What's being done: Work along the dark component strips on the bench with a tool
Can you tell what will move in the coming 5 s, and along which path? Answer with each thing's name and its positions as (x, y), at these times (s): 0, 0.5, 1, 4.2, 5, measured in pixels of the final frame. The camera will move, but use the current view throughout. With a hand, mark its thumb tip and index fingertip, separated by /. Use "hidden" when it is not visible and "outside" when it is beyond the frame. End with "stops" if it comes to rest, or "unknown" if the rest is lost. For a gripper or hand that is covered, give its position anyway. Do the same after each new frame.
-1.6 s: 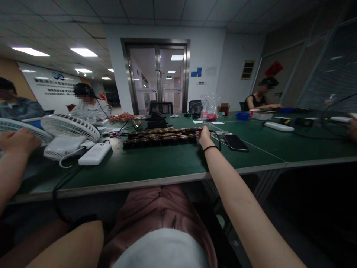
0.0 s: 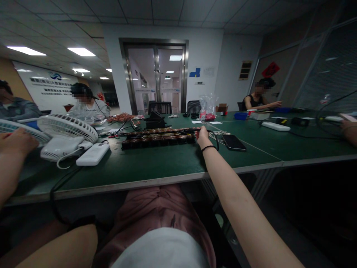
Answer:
black corded hand tool with red collar: (198, 134) (199, 132) (198, 131) (191, 130) (195, 132)
right hand: (200, 128)/(196, 128) (200, 127)/(197, 128) (198, 127)/(196, 130) (190, 127)/(191, 131) (193, 129)/(194, 134)

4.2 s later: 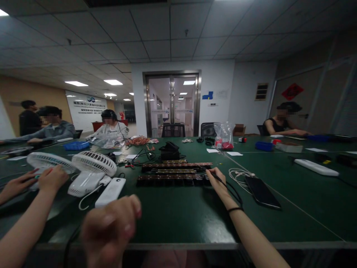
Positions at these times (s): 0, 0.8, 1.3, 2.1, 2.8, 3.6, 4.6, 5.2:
left hand: (111, 177)/(113, 180) (173, 180)/(171, 171) (172, 175)/(168, 167) (171, 175)/(167, 167) (169, 173)/(164, 164) (168, 172)/(162, 164) (167, 173)/(163, 168) (167, 174)/(168, 175)
right hand: (207, 170)/(208, 173) (210, 171)/(212, 176) (210, 172)/(211, 176) (209, 172)/(208, 173) (208, 172)/(206, 163) (207, 169)/(208, 161) (206, 169)/(208, 170) (204, 172)/(206, 173)

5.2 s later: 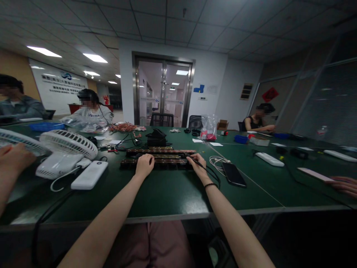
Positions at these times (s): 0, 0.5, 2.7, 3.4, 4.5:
black corded hand tool with red collar: (194, 160) (199, 157) (198, 158) (198, 159) (202, 158)
right hand: (188, 156)/(190, 158) (197, 153)/(196, 156) (197, 155)/(196, 157) (197, 155)/(197, 157) (202, 153)/(201, 155)

